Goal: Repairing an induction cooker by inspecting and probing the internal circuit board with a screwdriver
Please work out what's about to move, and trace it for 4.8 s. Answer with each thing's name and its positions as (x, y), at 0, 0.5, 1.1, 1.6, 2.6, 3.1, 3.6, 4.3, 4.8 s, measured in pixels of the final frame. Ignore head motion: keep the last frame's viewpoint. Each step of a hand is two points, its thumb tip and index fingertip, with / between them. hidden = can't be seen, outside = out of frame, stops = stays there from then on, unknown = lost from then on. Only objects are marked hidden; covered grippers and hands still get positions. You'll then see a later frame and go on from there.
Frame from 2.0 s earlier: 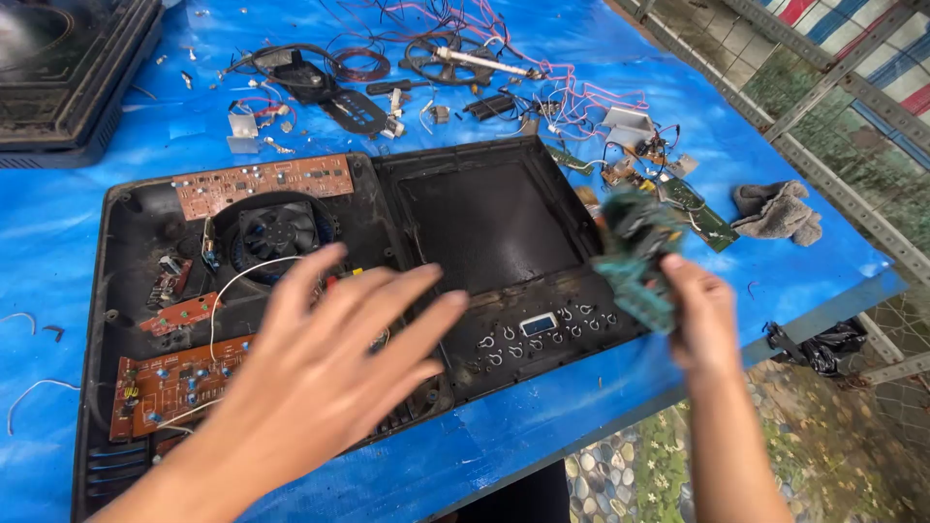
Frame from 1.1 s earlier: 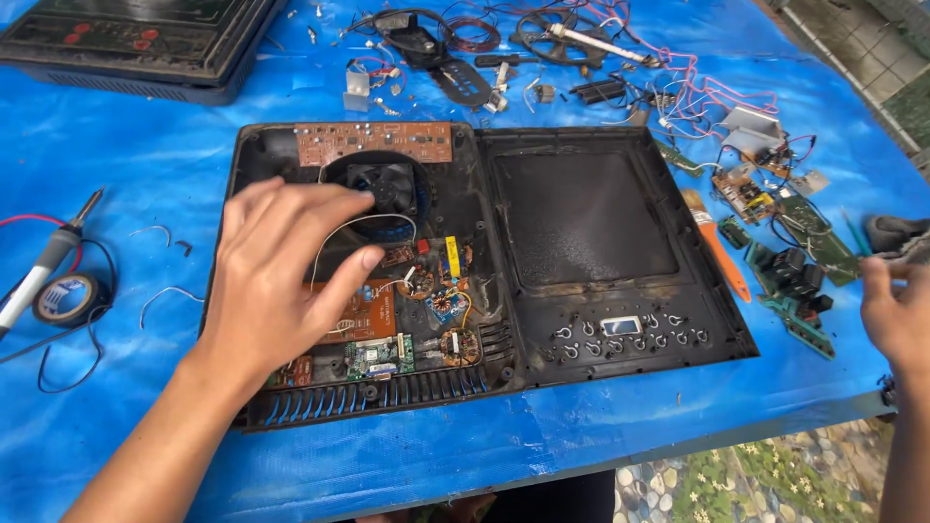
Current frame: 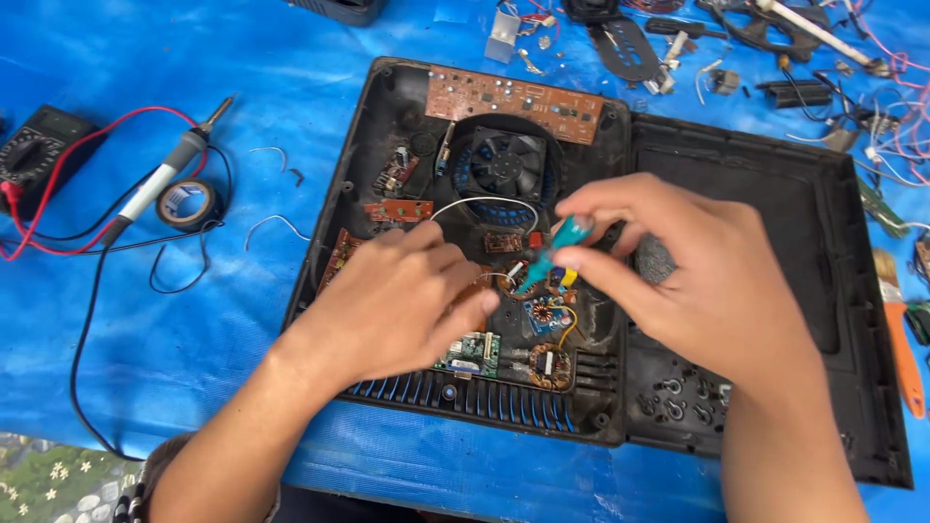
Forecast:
teal tester screwdriver: (552, 251) (516, 253) (516, 263) (522, 273) (510, 270) (598, 276) (548, 299) (582, 291) (617, 324)
left hand: (497, 304)/(467, 292) (482, 323)/(456, 281) (468, 319)/(452, 281) (466, 320)/(456, 282) (469, 320)/(460, 276) (467, 320)/(459, 275) (466, 318)/(464, 268) (466, 319)/(466, 265) (463, 320)/(458, 279)
right hand: (558, 264)/(566, 214) (528, 262)/(527, 235) (520, 276)/(499, 254) (521, 287)/(512, 266) (502, 287)/(485, 275) (566, 297)/(575, 288) (550, 322)/(568, 307) (573, 305)/(595, 301) (598, 342)/(602, 335)

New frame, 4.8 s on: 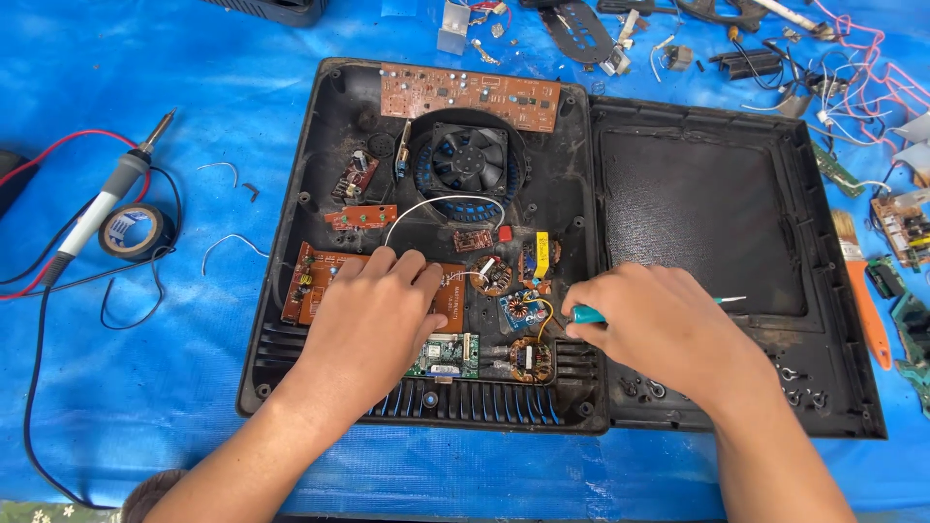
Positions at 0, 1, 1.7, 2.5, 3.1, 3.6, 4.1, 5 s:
teal tester screwdriver: (593, 312) (591, 330) (790, 254) (780, 258) (654, 357) (622, 379) (616, 385) (626, 380)
small brown electronic component: hidden hidden (786, 193) (710, 207) (564, 319) (541, 342) stops
left hand: (439, 325)/(429, 284) (434, 321)/(436, 278) (458, 324)/(428, 284) (458, 323)/(429, 281) (562, 382)/(533, 308) (531, 354)/(530, 354) (528, 358)/(531, 361) (532, 349)/(523, 350)
right hand: (575, 333)/(579, 325) (592, 333)/(577, 316) (784, 204)/(756, 223) (731, 210)/(773, 188) (585, 329)/(609, 302) (564, 341)/(543, 332) (568, 339)/(548, 339) (556, 353)/(545, 339)

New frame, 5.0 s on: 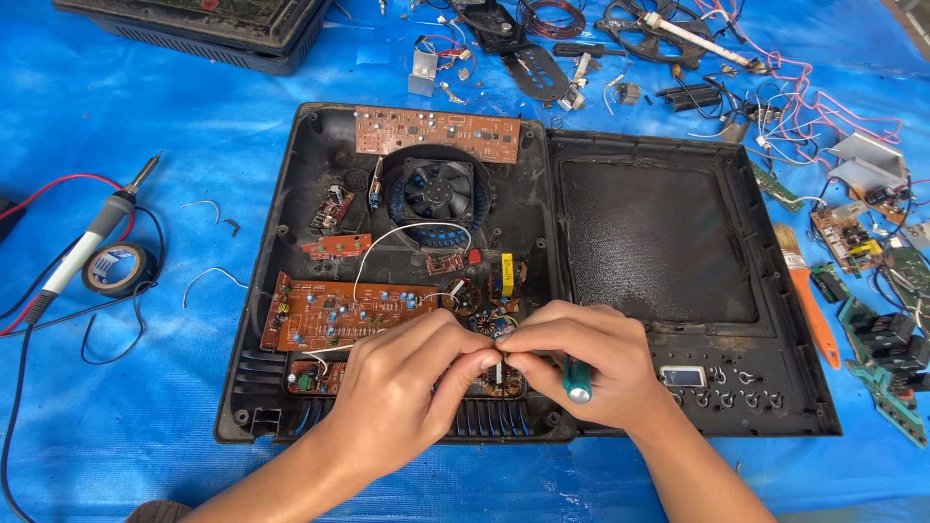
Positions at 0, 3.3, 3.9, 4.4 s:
teal tester screwdriver: (577, 378) (683, 280) (643, 323) (546, 334)
right hand: (514, 357)/(505, 345) (656, 228)/(685, 245) (597, 288)/(622, 290) (519, 325)/(515, 310)

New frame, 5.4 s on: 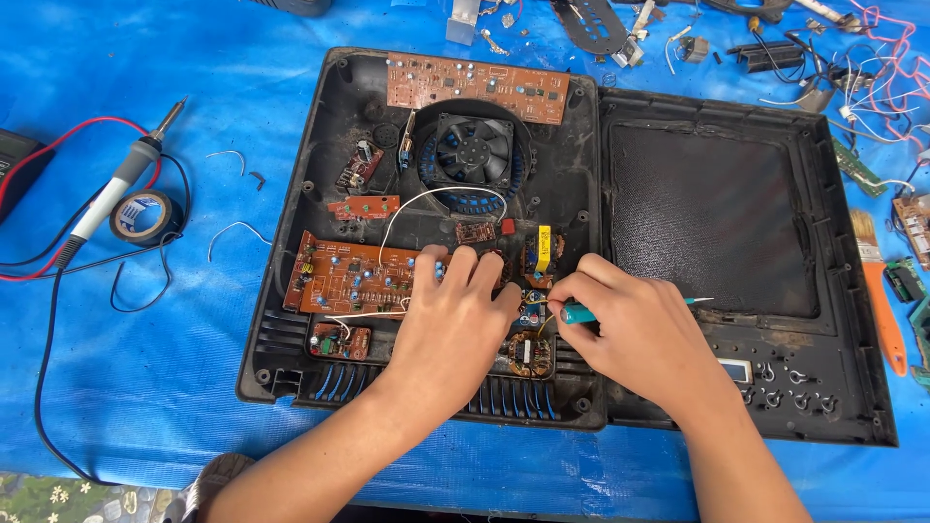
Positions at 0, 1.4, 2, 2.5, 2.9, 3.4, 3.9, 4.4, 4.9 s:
teal tester screwdriver: (584, 312) (584, 314) (585, 318) (586, 319) (589, 317) (624, 305) (627, 304) (630, 304) (687, 307)
left hand: (482, 305)/(496, 310) (488, 303)/(501, 305) (483, 305)/(497, 307) (489, 307)/(504, 302) (486, 311)/(505, 302) (520, 311)/(500, 296) (515, 329)/(506, 293) (518, 320)/(510, 288) (327, 184)/(315, 120)
right hand: (570, 310)/(565, 307) (567, 310)/(556, 300) (558, 307)/(552, 299) (558, 308)/(555, 302) (553, 304)/(560, 296) (581, 272)/(584, 280) (586, 263)/(586, 283) (587, 262)/(588, 281) (645, 259)/(659, 240)

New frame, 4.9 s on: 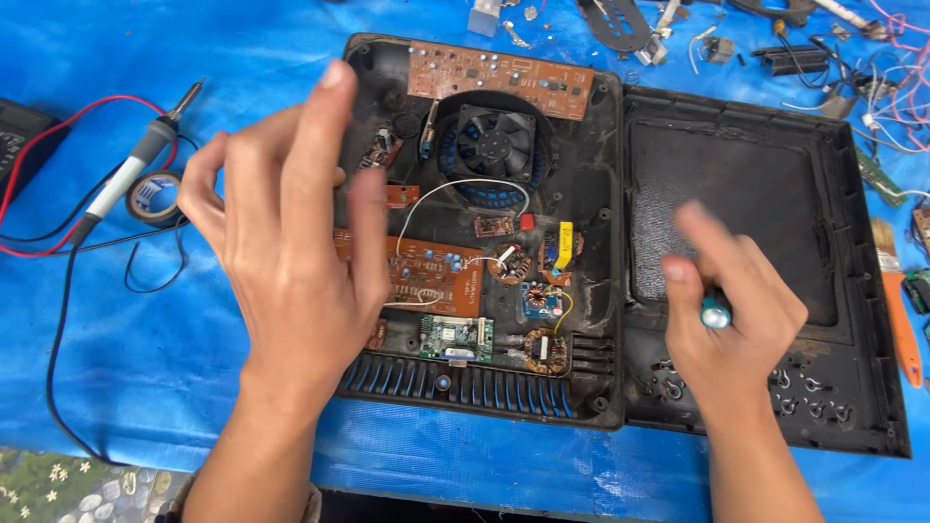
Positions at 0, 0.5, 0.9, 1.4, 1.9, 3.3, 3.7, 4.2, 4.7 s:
teal tester screwdriver: (715, 309) (703, 320) (754, 336) (693, 348) (660, 351) (654, 440) (697, 405) (546, 384) (513, 389)
left hand: (361, 169)/(354, 102) (433, 231)/(449, 165) (502, 275)/(523, 222) (516, 274)/(536, 231) (520, 274)/(536, 237) (532, 289)/(530, 257) (530, 288)/(529, 257) (491, 245)/(490, 223) (494, 252)/(489, 230)
right hand: (673, 259)/(688, 240) (660, 265)/(685, 235) (859, 364)/(770, 308) (780, 340)/(695, 314) (686, 339)/(658, 318) (701, 495)/(632, 475) (732, 445)/(667, 401) (580, 417)/(549, 363) (510, 426)/(499, 366)

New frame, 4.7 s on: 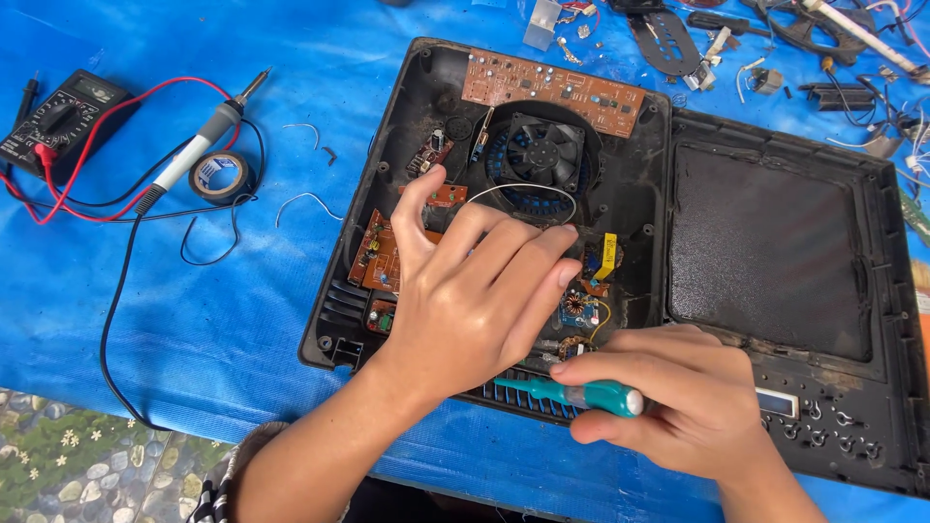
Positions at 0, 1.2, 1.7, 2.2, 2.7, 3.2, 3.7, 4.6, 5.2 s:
teal tester screwdriver: (574, 394) (511, 365) (525, 357) (505, 353) (498, 430) (501, 423) (520, 408) (473, 367) (490, 355)
left hand: (574, 258)/(567, 237) (564, 255)/(552, 217) (561, 248)/(549, 215) (533, 215)/(530, 197) (536, 213)/(536, 200) (536, 214)/(537, 202) stops
right hand: (571, 429)/(559, 370) (487, 404)/(490, 356) (508, 395)/(503, 349) (488, 387)/(482, 341) (480, 479)/(484, 423) (487, 460)/(484, 408) (509, 442)/(505, 403) (462, 402)/(477, 378) (469, 396)/(511, 369)

